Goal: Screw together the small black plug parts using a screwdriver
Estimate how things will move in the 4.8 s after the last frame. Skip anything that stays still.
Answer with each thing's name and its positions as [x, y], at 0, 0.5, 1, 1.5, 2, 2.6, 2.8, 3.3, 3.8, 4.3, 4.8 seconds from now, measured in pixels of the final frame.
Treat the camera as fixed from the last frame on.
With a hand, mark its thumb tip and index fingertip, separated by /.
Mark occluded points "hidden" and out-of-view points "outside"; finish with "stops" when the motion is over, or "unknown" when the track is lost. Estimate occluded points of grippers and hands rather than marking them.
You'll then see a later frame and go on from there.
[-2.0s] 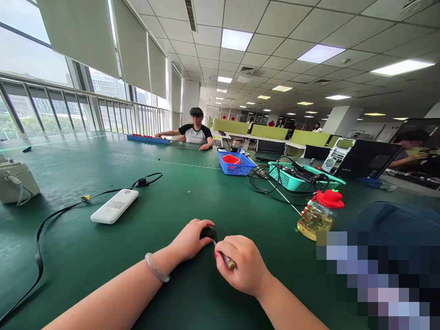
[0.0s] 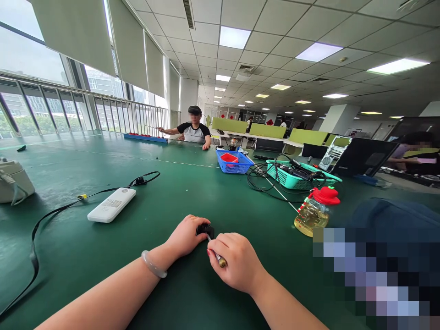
small screwdriver with clear handle: [216, 252] [213, 256] [211, 259] [231, 236] [223, 245] [214, 258] [215, 257] [210, 257] [208, 258] [217, 252] [215, 255]
right hand: [212, 249]/[211, 255] [209, 255]/[209, 260] [209, 257]/[210, 261] [228, 231]/[225, 240] [221, 246]/[218, 250] [211, 259]/[211, 261] [212, 258]/[212, 260] [207, 254]/[206, 256] [205, 254]/[203, 256] [213, 249]/[211, 255] [210, 251]/[211, 257]

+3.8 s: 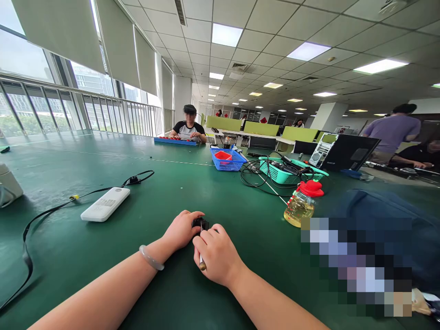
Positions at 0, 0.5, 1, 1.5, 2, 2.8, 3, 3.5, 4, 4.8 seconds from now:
small screwdriver with clear handle: [201, 250] [210, 244] [208, 247] [213, 252] [211, 252] [229, 221] [226, 221] [227, 217] [214, 227] [217, 221]
right hand: [198, 246]/[197, 248] [206, 242]/[205, 247] [203, 244]/[204, 249] [206, 250]/[211, 255] [205, 247]/[209, 253] [224, 214]/[223, 222] [222, 213]/[224, 222] [225, 215]/[225, 212] [218, 229]/[212, 222] [218, 223]/[216, 217]

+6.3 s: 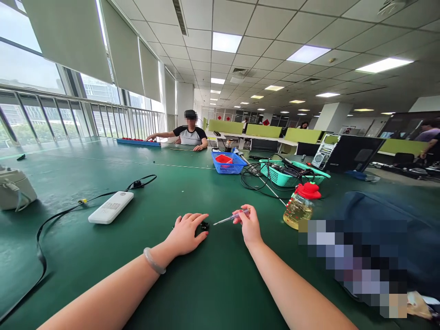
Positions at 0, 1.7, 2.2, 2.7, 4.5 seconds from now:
black plug body: [202, 227] [82, 245] stops
left hand: [205, 232]/[208, 217] [76, 237]/[79, 236] unknown

